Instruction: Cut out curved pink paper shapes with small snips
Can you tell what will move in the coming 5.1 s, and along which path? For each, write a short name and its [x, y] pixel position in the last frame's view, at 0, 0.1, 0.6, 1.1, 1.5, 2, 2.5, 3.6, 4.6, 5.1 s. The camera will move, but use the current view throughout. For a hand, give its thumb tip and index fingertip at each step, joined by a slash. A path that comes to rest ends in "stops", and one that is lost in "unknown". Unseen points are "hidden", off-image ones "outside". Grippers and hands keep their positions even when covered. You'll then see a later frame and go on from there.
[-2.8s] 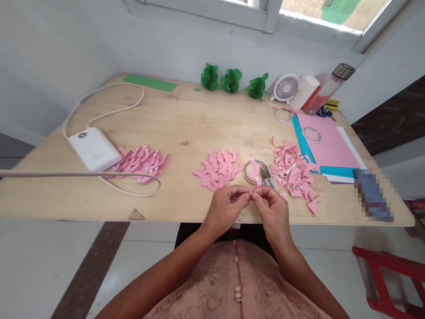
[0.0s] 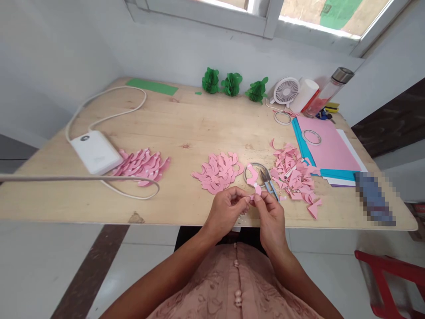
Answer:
left hand: [252, 199]/[250, 205] [253, 199]/[251, 203] [251, 203]/[251, 198] [247, 200]/[250, 196] [246, 199]/[252, 194] [248, 199]/[252, 202] stops

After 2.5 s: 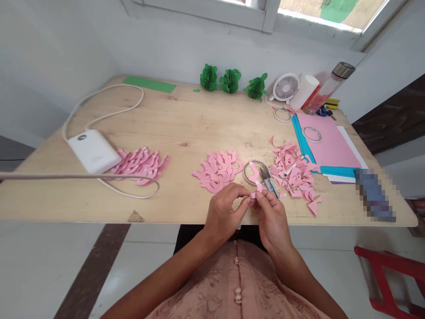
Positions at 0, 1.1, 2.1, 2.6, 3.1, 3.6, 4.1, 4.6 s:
right hand: [257, 192]/[255, 194] [257, 193]/[255, 196] [252, 195]/[251, 197] [250, 196]/[247, 193] stops

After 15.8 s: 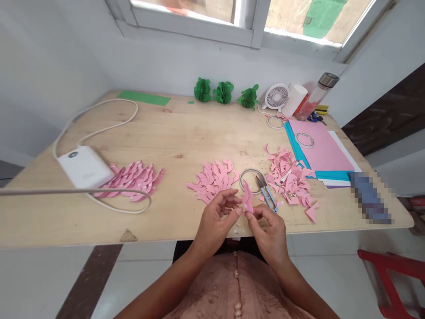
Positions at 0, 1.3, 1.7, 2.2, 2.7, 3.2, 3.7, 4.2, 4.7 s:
curved pink paper piece: [248, 198] [246, 206] [246, 207] [242, 201] [258, 195] [260, 191] [246, 195] [244, 200] [244, 200]
small blue-handled snips: [266, 192] [266, 192] [268, 193] [267, 190] [292, 190] [291, 198] [282, 201] [272, 196] [271, 198]
thin roll of white tape: [252, 181] [252, 181] [252, 181] [252, 181] [252, 181] [254, 179] [263, 192] [259, 192] [259, 193]
left hand: [242, 209]/[238, 193] [250, 203]/[246, 203] [251, 203]/[250, 200] [249, 197]/[254, 191] [257, 199]/[261, 201] [254, 194]/[261, 194] [261, 198]/[253, 204] [260, 203]/[252, 209] [259, 203]/[252, 210]
right hand: [249, 213]/[248, 222] [270, 209]/[267, 211] [266, 201]/[267, 196] [267, 195]/[268, 186] [293, 192]/[290, 186] [289, 197]/[287, 195] [289, 196]/[273, 201] [276, 203]/[267, 196] [278, 200]/[264, 199]

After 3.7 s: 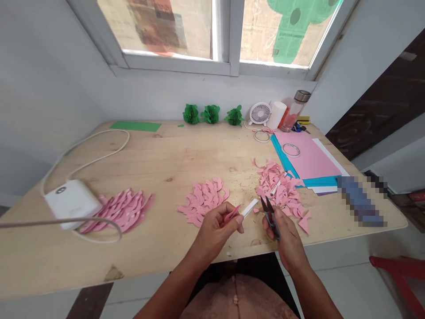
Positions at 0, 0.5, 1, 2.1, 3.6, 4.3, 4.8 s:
curved pink paper piece: [231, 214] [229, 220] [229, 220] [232, 219] [234, 206] stops
small blue-handled snips: [270, 215] [259, 212] [258, 214] [253, 213] stops
thin roll of white tape: [248, 209] [244, 210] [245, 211] [243, 214] [241, 217] [238, 230] [233, 221]
left hand: [245, 216]/[238, 223] [244, 222]/[237, 229] [243, 222]/[238, 230] [245, 222]/[245, 213] [239, 207]/[245, 209] [237, 205]/[235, 217] [239, 210]/[233, 214]
right hand: [275, 209]/[262, 216] [263, 219]/[256, 212] [264, 215]/[253, 215] [259, 219]/[249, 216] [258, 219]/[249, 220] [257, 224]/[249, 223] [257, 223]/[249, 221]

